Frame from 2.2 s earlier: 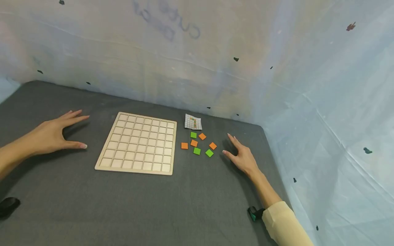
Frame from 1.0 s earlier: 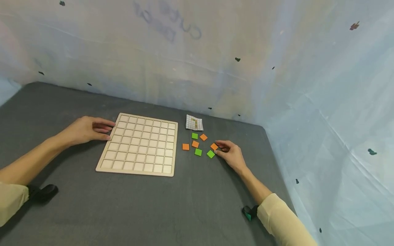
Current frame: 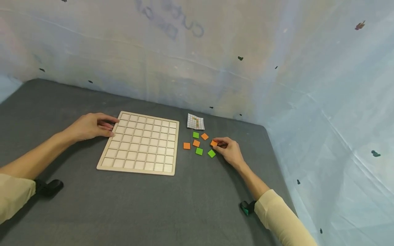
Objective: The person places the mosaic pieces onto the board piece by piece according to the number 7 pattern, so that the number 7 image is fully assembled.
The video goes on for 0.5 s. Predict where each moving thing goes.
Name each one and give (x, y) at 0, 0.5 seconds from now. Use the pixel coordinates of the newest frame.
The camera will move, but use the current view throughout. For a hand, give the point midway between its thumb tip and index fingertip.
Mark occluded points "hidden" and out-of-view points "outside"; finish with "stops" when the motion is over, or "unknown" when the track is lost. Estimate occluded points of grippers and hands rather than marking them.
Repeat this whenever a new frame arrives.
orange square tile: (214, 143) (205, 137)
right hand: (211, 144) (203, 137)

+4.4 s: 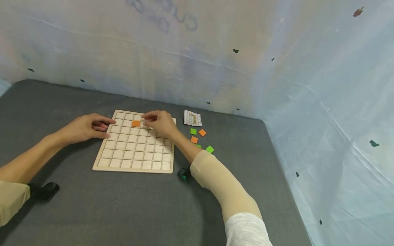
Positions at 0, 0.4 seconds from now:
right hand: (139, 121) (152, 121)

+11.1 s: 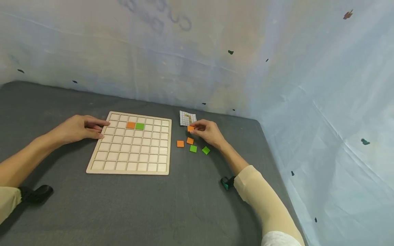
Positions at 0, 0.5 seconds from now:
orange square tile: (191, 128) (177, 125)
right hand: (188, 129) (173, 126)

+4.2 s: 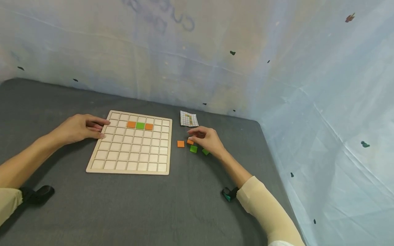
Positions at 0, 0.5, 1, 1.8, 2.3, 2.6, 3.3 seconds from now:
green square tile: (206, 152) (206, 152) (206, 152) (205, 151) (204, 149) (203, 144) (188, 134)
right hand: (186, 136) (196, 142) (203, 148) (202, 151) (201, 150) (200, 145) (184, 136)

